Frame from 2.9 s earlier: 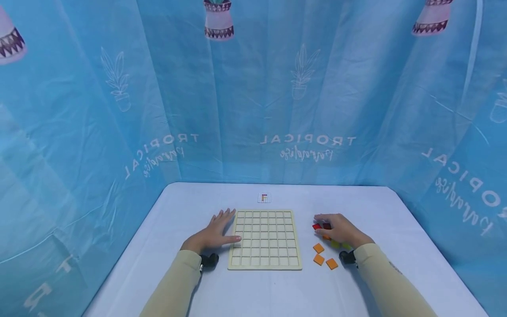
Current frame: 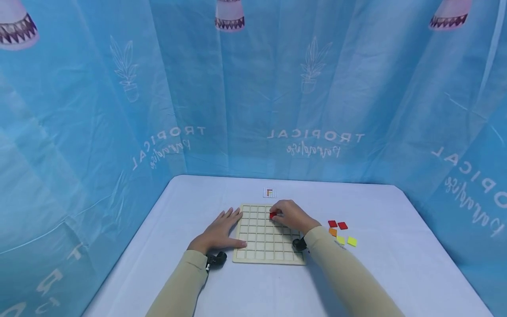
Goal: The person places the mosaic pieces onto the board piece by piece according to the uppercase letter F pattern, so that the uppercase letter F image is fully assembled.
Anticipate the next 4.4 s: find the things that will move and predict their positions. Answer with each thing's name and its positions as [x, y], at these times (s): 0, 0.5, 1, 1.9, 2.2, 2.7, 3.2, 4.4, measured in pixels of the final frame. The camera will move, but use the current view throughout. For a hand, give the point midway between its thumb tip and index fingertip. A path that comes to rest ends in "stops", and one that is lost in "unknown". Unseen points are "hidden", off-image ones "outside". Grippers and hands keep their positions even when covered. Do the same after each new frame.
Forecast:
red square mosaic tile: [273, 216] [262, 215] stops
right hand: [266, 215] [254, 215] [253, 214] [264, 214] [276, 215] [296, 214] [319, 218] [324, 222]

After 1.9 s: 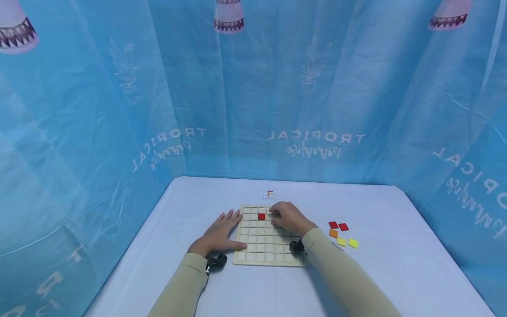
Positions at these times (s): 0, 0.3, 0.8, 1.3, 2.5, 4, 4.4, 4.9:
red square mosaic tile: [333, 225] [333, 225] hidden hidden [333, 223] [315, 217] [305, 215] [296, 214]
right hand: [264, 216] [276, 216] [297, 216] [320, 219] [325, 223] [307, 216] [298, 214] [289, 214]

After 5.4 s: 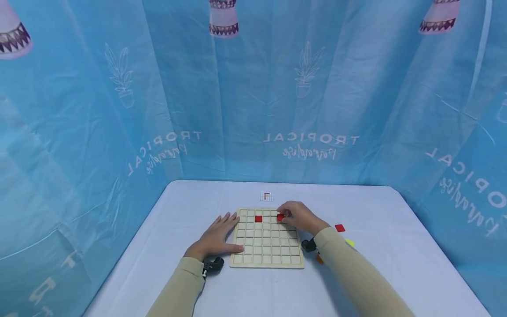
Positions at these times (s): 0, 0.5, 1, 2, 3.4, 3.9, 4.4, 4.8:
red square mosaic tile: [280, 217] [269, 219] stops
right hand: [274, 216] [263, 217] [260, 217] [283, 212] [333, 223] [332, 227] [330, 226] [328, 225]

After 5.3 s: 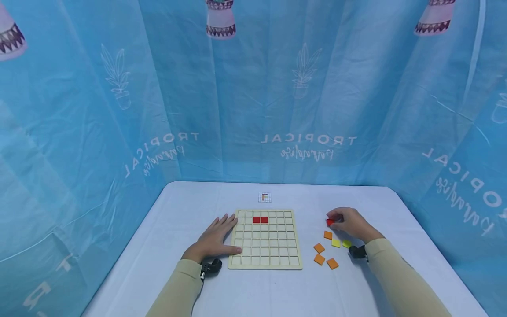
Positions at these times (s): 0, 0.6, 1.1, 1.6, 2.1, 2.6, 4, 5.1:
red square mosaic tile: [330, 222] [326, 221] [319, 219] [312, 219] [301, 218] [287, 219] [272, 219] [273, 220]
right hand: [321, 221] [317, 220] [311, 218] [304, 217] [294, 218] [280, 218] [265, 218] [305, 215]

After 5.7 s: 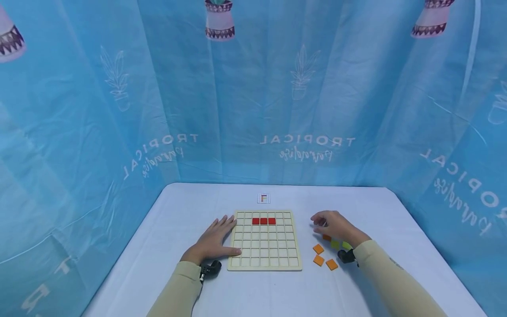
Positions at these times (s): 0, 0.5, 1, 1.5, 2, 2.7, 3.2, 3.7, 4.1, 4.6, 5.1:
orange square mosaic tile: [318, 249] [318, 249] [318, 249] [316, 247] [313, 245] [301, 236] [292, 232] [284, 228] [280, 228] [269, 227] [259, 229]
right hand: [306, 225] [308, 235] [311, 248] [308, 247] [305, 245] [292, 235] [285, 231] [277, 227] [271, 225] [261, 226] [250, 227]

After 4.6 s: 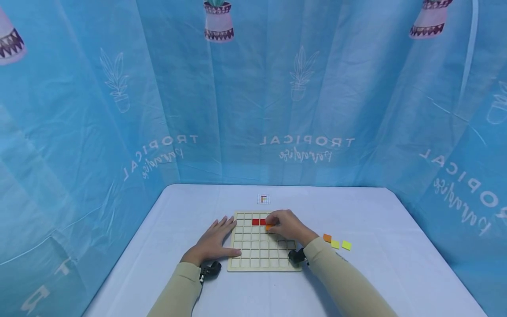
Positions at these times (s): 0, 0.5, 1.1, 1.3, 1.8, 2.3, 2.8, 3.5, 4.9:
orange square mosaic tile: [269, 228] [259, 230] stops
right hand: [261, 227] [250, 228] [247, 226] [247, 227] [249, 227] [274, 222] [306, 220] [320, 236] [317, 234]

